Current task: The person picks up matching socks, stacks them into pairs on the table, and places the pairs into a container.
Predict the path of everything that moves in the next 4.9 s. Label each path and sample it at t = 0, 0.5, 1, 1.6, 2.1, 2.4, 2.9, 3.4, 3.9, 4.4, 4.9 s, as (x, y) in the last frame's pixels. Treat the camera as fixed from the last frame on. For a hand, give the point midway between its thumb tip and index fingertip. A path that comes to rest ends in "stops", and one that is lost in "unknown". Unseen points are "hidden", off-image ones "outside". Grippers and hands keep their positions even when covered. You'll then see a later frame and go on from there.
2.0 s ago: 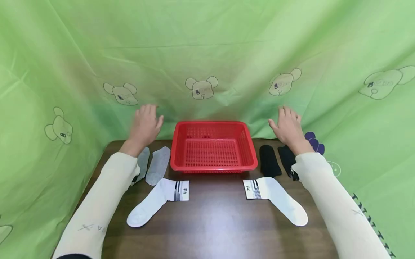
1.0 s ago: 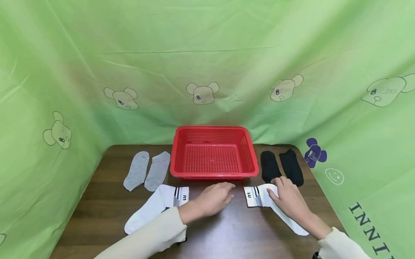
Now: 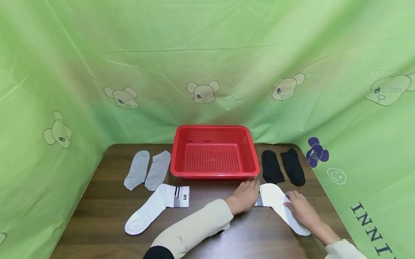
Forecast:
white sock with black stripes: (277, 199) (278, 199) (278, 201) (260, 204) (233, 204) (228, 203) (229, 202) (229, 202) (230, 201) (230, 194) (227, 195)
left hand: (262, 189) (260, 193) (260, 194) (239, 196) (212, 197) (209, 196) (210, 194) (209, 196) (209, 196) (211, 194) (209, 191)
right hand: (291, 202) (292, 202) (292, 202) (273, 202) (245, 200) (241, 198) (243, 199) (246, 206) (248, 203) (253, 197) (252, 194)

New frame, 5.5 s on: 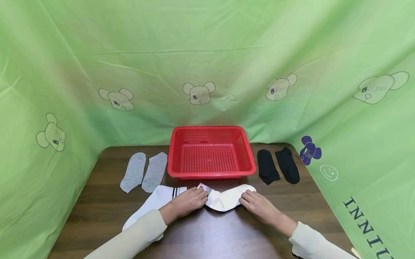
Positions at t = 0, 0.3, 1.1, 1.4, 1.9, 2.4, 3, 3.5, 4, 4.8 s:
left hand: (207, 201) (206, 204) (205, 193) (203, 192) (201, 194) (197, 193) (191, 189) (155, 197) (138, 216) (136, 220)
right hand: (247, 202) (247, 204) (251, 191) (254, 188) (255, 190) (253, 189) (249, 187) (219, 196) (187, 192) (179, 193)

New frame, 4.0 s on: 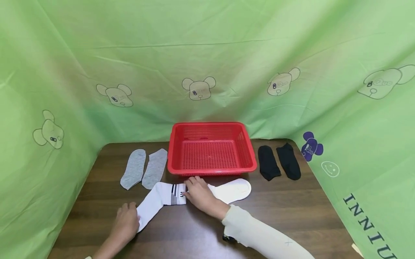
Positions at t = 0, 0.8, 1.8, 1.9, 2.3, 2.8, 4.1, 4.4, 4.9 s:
white sock with black stripes: (152, 202) (154, 200) (193, 198) (199, 201) (216, 210) (224, 219) (224, 221) (225, 220) (226, 212)
left hand: (138, 214) (136, 217) (173, 202) (179, 203) (198, 210) (203, 222) (202, 240) (202, 238) (201, 219)
right hand: (188, 190) (180, 191) (223, 196) (229, 198) (248, 212) (256, 225) (251, 241) (255, 233) (263, 213)

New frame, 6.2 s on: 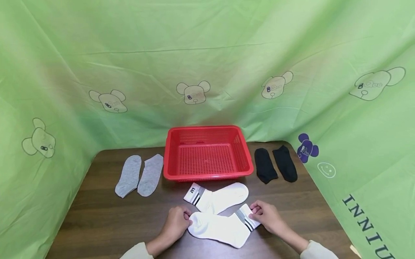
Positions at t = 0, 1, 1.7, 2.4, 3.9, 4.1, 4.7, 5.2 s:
white sock with black stripes: (225, 229) (225, 229) (225, 230) (219, 235) (217, 225) (216, 226) (215, 228) (216, 211)
left hand: (195, 222) (195, 221) (214, 214) (227, 220) (189, 217) (189, 219) (188, 222) (188, 202)
right hand: (255, 216) (255, 219) (249, 216) (225, 215) (249, 217) (248, 218) (248, 220) (251, 203)

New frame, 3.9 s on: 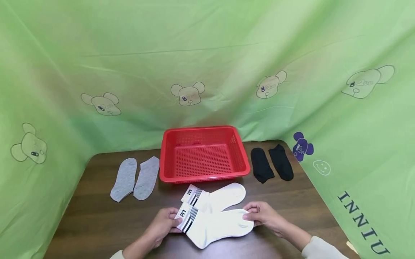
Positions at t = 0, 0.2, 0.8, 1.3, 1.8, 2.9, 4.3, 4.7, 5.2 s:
white sock with black stripes: (217, 200) (217, 200) (217, 200) (217, 200) (217, 200) (215, 212) (215, 215) (214, 207) (204, 169)
white sock with black stripes: (215, 226) (214, 227) (213, 229) (214, 212) (214, 199) (215, 200) (216, 201) (215, 191) (205, 157)
left hand: (187, 219) (187, 221) (185, 224) (185, 204) (188, 194) (192, 196) (190, 196) (187, 185) (178, 149)
right hand: (247, 217) (246, 218) (246, 220) (248, 202) (247, 188) (244, 187) (249, 188) (250, 176) (238, 142)

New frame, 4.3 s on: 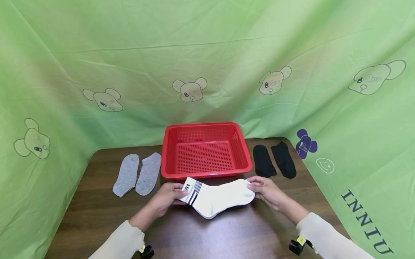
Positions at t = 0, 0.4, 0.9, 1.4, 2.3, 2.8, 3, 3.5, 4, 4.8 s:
white sock with black stripes: (216, 214) (214, 206) (205, 167) (203, 161) (207, 168) stops
white sock with black stripes: (217, 198) (217, 188) (207, 154) (204, 151) (206, 160) stops
left hand: (192, 192) (188, 182) (179, 146) (181, 146) (187, 156) (187, 162) (185, 163) (172, 178) stops
right hand: (250, 186) (252, 174) (240, 140) (233, 141) (231, 149) (231, 146) (235, 142) (273, 173) (274, 177) (264, 182)

